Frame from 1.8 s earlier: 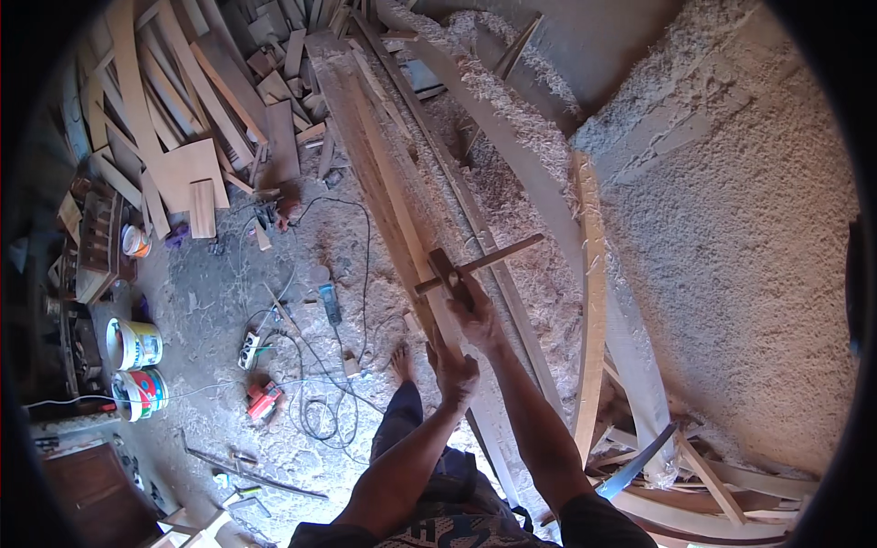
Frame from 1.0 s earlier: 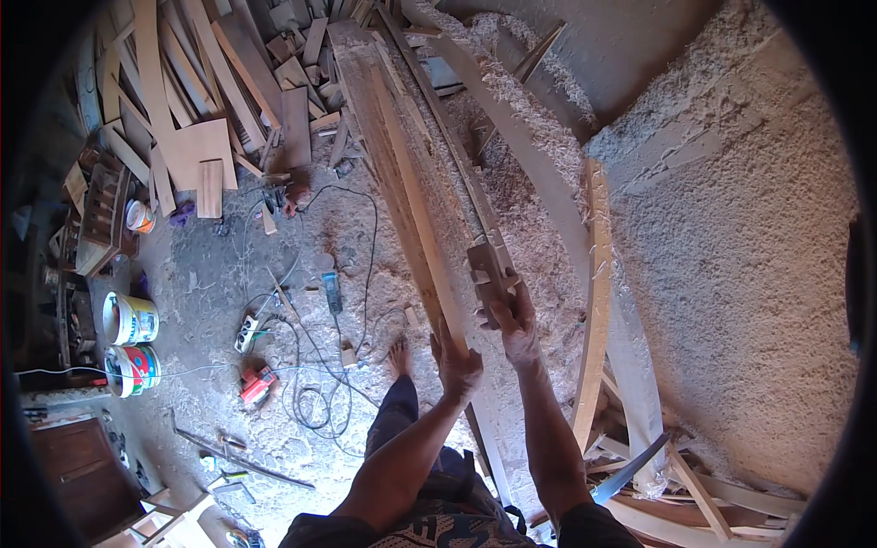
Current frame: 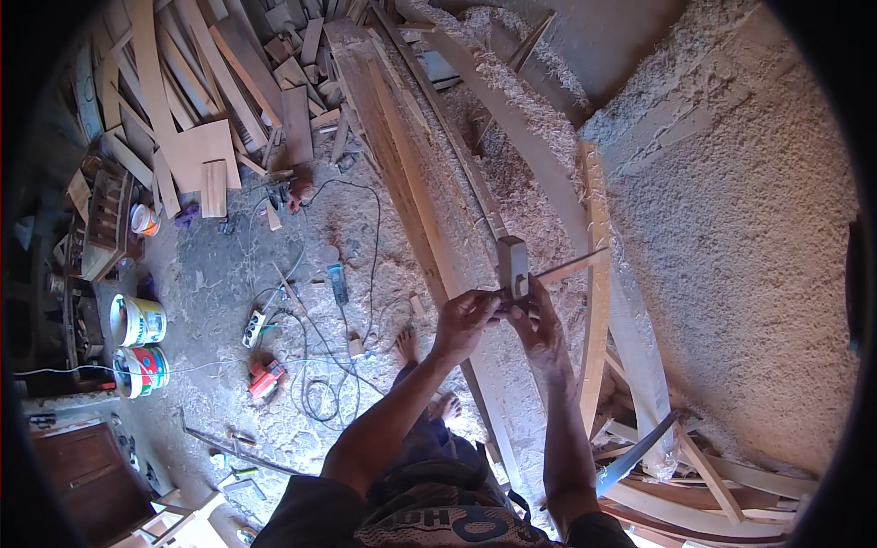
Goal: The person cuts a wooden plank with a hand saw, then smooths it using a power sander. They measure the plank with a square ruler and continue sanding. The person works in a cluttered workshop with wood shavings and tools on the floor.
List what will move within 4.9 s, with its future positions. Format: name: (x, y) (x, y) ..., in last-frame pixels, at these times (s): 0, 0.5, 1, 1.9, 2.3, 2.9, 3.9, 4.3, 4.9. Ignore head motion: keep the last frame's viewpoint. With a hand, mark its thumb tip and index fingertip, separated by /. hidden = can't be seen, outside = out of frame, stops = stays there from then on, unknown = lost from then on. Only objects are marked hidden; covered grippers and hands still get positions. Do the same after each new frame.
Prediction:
wooden marking gauge: (514, 278) (512, 288) (497, 269) (472, 261) (456, 248) (452, 240) (452, 239) (447, 236) (523, 243)
left hand: (495, 301)/(499, 298) (468, 315)/(438, 296) (477, 339)/(452, 307) (440, 280)/(440, 272) (435, 261)/(438, 265) (428, 250)/(431, 257) (431, 251)/(435, 256) (427, 252)/(432, 257) (471, 327)/(444, 292)
right hand: (515, 309)/(525, 278) (510, 299)/(521, 284) (495, 276)/(507, 260) (479, 265)/(480, 249) (463, 256)/(464, 243) (456, 244)/(458, 229) (457, 227)/(456, 229) (447, 227)/(450, 233) (528, 260)/(521, 233)

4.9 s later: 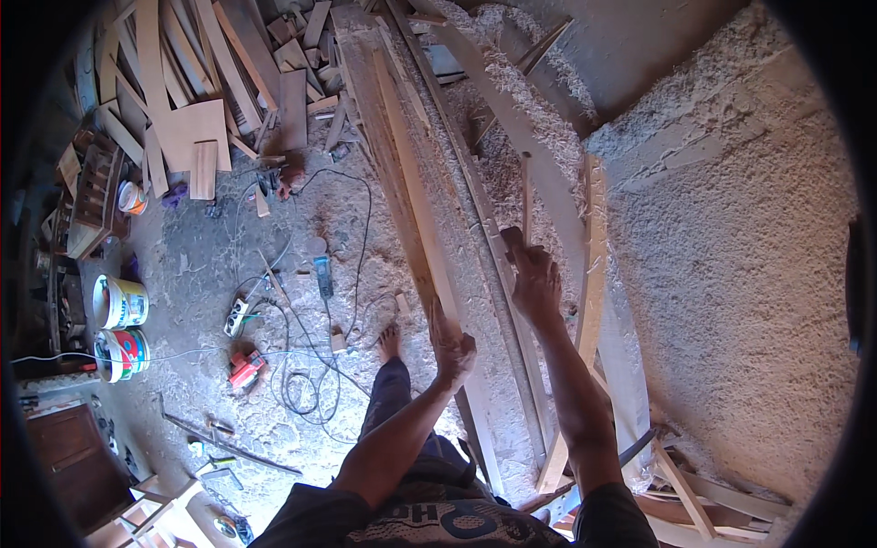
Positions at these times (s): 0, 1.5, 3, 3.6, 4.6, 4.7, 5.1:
wooden marking gauge: (521, 255) (447, 241) (509, 222) (443, 242) (444, 221) stops
long straight wooden plank: (433, 256) (424, 234) hidden (419, 234) (426, 235) stops
right hand: (525, 272)/(521, 244) (438, 254)/(451, 236) (529, 226)/(500, 218) (433, 255)/(447, 238) (431, 232)/(448, 216) stops

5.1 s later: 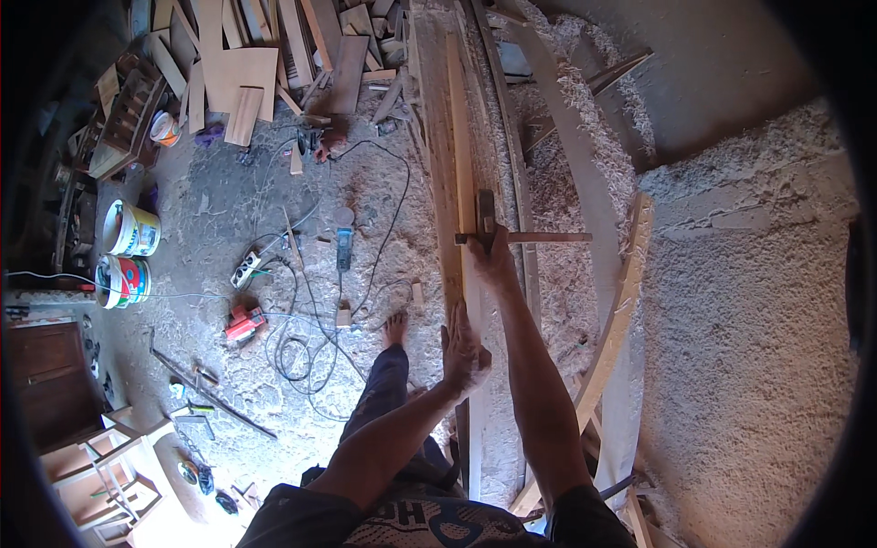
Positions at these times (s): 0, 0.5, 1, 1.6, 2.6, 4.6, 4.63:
wooden marking gauge: (486, 227) (486, 227) (484, 192) (483, 218) (580, 220) (495, 178) (495, 178)
right hand: (469, 239)/(489, 226) (467, 239)/(487, 227) (466, 201)/(489, 189) (465, 228)/(484, 219) (594, 234)/(557, 222) (480, 188)/(501, 182) (480, 189)/(501, 184)

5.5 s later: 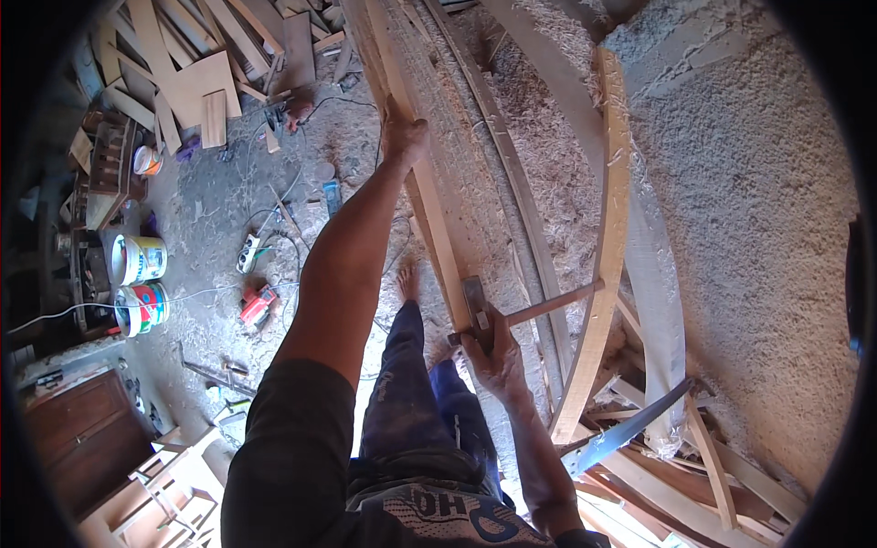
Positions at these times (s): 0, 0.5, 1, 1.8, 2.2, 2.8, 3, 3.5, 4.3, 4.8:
wooden marking gauge: (481, 316) (472, 275) (460, 219) (418, 64) (430, 116) (398, 38) (404, 39) (383, 0) (406, 34) (551, 120)
long straight wooden plank: (414, 162) (417, 151) (424, 160) (410, 97) (413, 120) (412, 128) (407, 102) (394, 84) (407, 88) outside
left hand: (419, 119)/(386, 93) (421, 125)/(392, 98) (404, 196)/(403, 177) (457, 189)/(409, 147) (448, 162)/(412, 135) (451, 224)/(418, 182) (432, 123)/(392, 97) (409, 95)/(380, 66) (420, 88)/(387, 65) unknown
right hand: (469, 338)/(491, 306) (457, 297)/(479, 269) (449, 240)/(470, 214) (399, 75)/(419, 62) (411, 131)/(434, 113) (383, 48)/(404, 39) (385, 51)/(405, 39) (369, 8)/(387, 0) (392, 43)/(408, 37) (534, 143)/(558, 122)

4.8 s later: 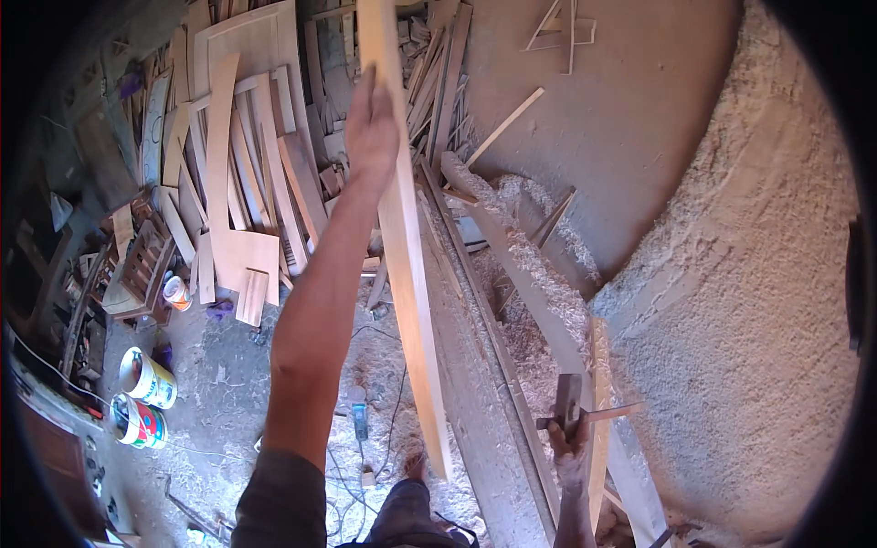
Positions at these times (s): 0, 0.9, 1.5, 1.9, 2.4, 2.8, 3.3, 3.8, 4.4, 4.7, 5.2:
wooden marking gauge: (567, 410) (648, 522) (536, 484) (515, 510) (498, 459) (491, 438) (467, 329) (468, 392) (450, 312) (444, 307) (413, 231)
long straight wooden plank: (397, 205) (460, 387) (460, 404) (459, 399) (461, 400) (462, 396) (462, 364) (452, 389) (451, 370) (442, 352) (434, 325)
left hand: (393, 92)/(373, 79) (470, 415)/(472, 410) (471, 405)/(449, 382) (468, 398)/(447, 376) (465, 396)/(450, 378) (455, 428)/(463, 403) (477, 412)/(460, 388) (477, 449)/(453, 419) (477, 403)/(446, 381) (454, 347)/(435, 323) (453, 354)/(431, 325)
right hand: (557, 425)/(571, 410) (626, 542)/(641, 532) (525, 500)/(538, 482) (505, 522)/(517, 502) (488, 473)/(502, 455) (481, 448)/(493, 434) (450, 341)/(464, 332) (455, 401)/(469, 386) (437, 322)/(452, 311) (433, 315)/(448, 304) (406, 237)/(418, 233)

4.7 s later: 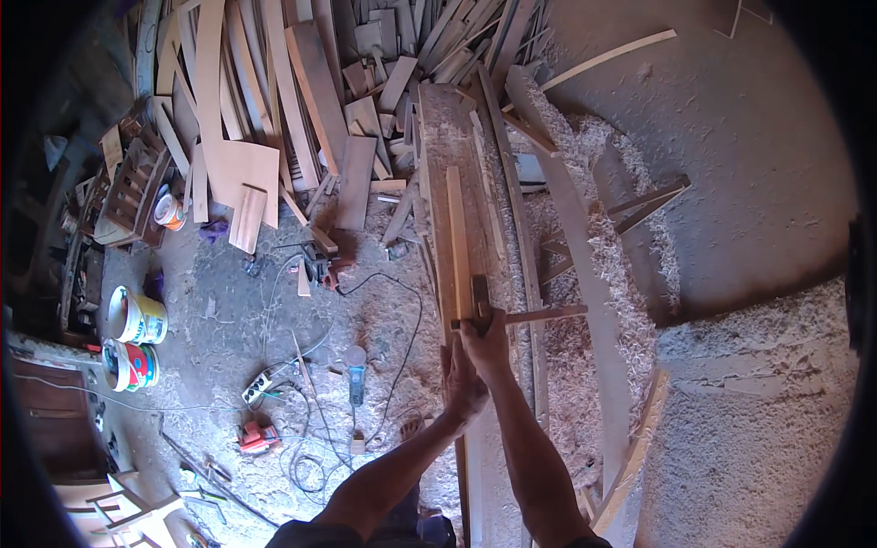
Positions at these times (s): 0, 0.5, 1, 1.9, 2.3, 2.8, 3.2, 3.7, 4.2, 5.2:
wooden marking gauge: (482, 310) (458, 171) (467, 236) outside outside outside outside outside hidden hidden
long straight wooden plank: (466, 370) (464, 327) (453, 345) (451, 438) (445, 426) (448, 429) (453, 427) (448, 419) (463, 451) outside
left hand: (484, 372)/(465, 335) (480, 385)/(460, 343) (483, 369)/(440, 332) (471, 434)/(447, 408) (464, 416)/(443, 390) (478, 416)/(461, 391) (496, 421)/(483, 396) (475, 414)/(461, 389) (487, 444)/(465, 414) outside
right hand: (465, 319)/(489, 304) (445, 179)/(463, 175) (451, 244)/(472, 231) outside outside outside outside outside outside outside

